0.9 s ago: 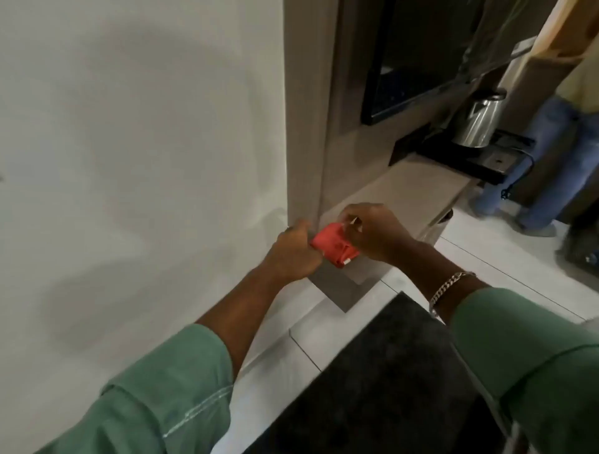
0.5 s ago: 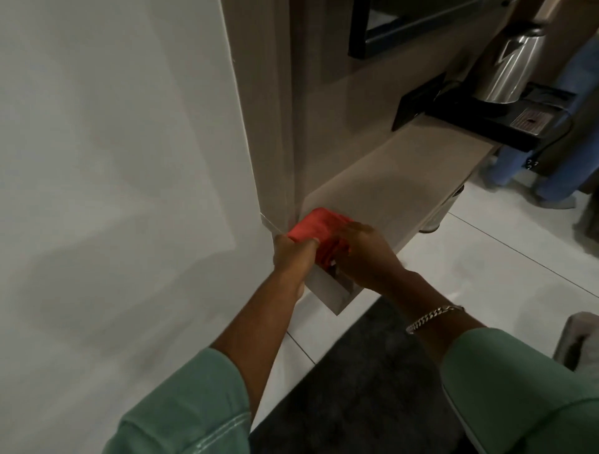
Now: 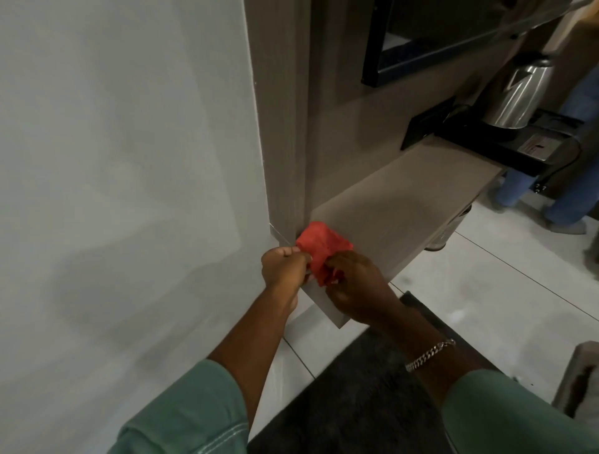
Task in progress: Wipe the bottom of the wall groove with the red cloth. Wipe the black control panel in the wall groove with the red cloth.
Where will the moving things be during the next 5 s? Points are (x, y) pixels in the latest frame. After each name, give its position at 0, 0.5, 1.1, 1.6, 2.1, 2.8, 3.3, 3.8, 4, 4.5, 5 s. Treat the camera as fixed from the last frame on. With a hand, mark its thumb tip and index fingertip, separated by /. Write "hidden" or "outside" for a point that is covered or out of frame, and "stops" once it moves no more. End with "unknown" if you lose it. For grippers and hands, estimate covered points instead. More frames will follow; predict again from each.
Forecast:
red cloth: (323, 248) (144, 290) hidden hidden hidden hidden hidden hidden hidden hidden hidden
left hand: (308, 263)/(309, 258) (130, 283)/(132, 274) unknown
right hand: (324, 284)/(319, 272) (135, 349)/(136, 338) unknown

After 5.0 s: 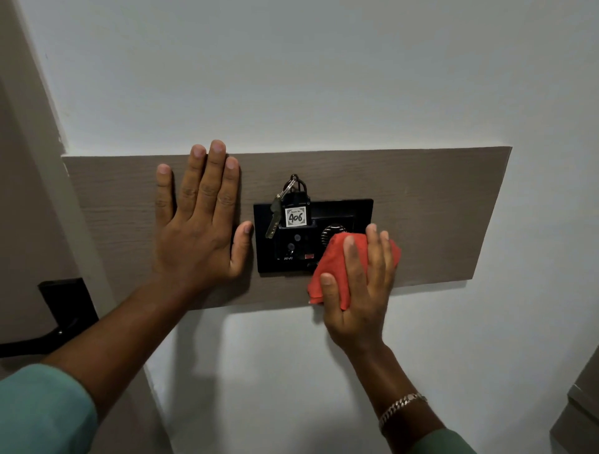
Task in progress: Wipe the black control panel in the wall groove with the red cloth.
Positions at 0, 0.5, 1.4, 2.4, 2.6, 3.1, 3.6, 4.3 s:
red cloth: (351, 268) (358, 273) (343, 291) (303, 255) (300, 264) (315, 270) (322, 272) (338, 267)
left hand: (245, 213)/(225, 153) (245, 212)/(224, 154) (247, 213)/(226, 153) (243, 212)/(220, 152) (244, 213)/(220, 153) (243, 213)/(219, 154) (243, 215)/(219, 154) (331, 266)/(308, 266)
right hand: (332, 263)/(354, 228) (343, 269)/(370, 242) (320, 289)/(352, 259) (273, 256)/(305, 216) (275, 271)/(301, 230) (292, 273)/(318, 232) (296, 278)/(308, 233) (317, 275)/(350, 221)

